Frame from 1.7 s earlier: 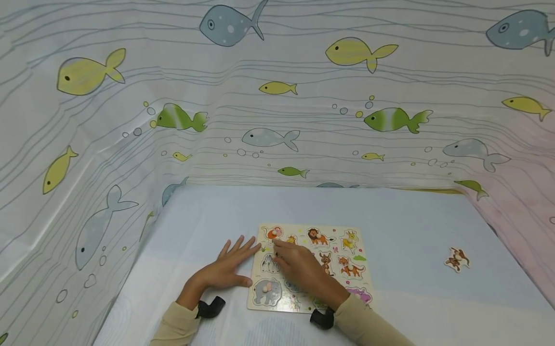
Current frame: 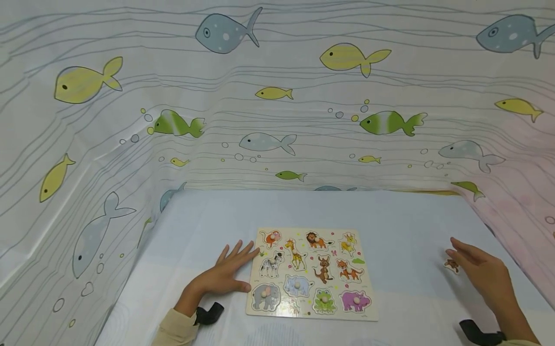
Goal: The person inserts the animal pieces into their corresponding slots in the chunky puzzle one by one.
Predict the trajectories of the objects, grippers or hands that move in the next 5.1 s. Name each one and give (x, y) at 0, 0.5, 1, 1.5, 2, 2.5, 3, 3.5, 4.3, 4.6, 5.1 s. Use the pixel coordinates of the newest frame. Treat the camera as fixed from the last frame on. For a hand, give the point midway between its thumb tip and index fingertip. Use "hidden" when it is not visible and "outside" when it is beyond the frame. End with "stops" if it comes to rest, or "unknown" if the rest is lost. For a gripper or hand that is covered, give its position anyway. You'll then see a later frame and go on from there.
brown kangaroo puzzle piece: (453, 263) (453, 263) (453, 263) (453, 260) (452, 261) (453, 261) (449, 251) (420, 251) (380, 252) (367, 253) (351, 255)
right hand: (447, 246) (459, 250) (459, 254) (455, 254) (452, 257) (453, 256) (448, 250) (414, 251) (373, 250) (360, 250) (344, 254)

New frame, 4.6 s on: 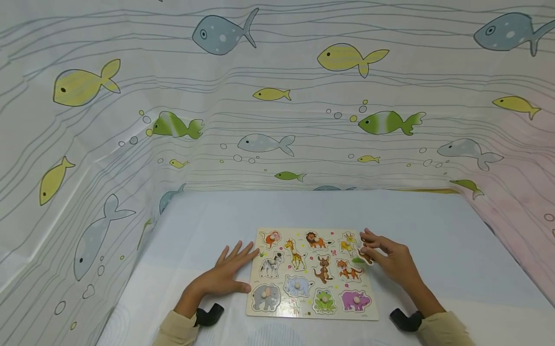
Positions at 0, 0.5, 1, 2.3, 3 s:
brown kangaroo puzzle piece: (366, 253) (350, 255) (338, 255) (323, 267) (323, 269)
right hand: (359, 250) (343, 254) (329, 253) (313, 259) (312, 264)

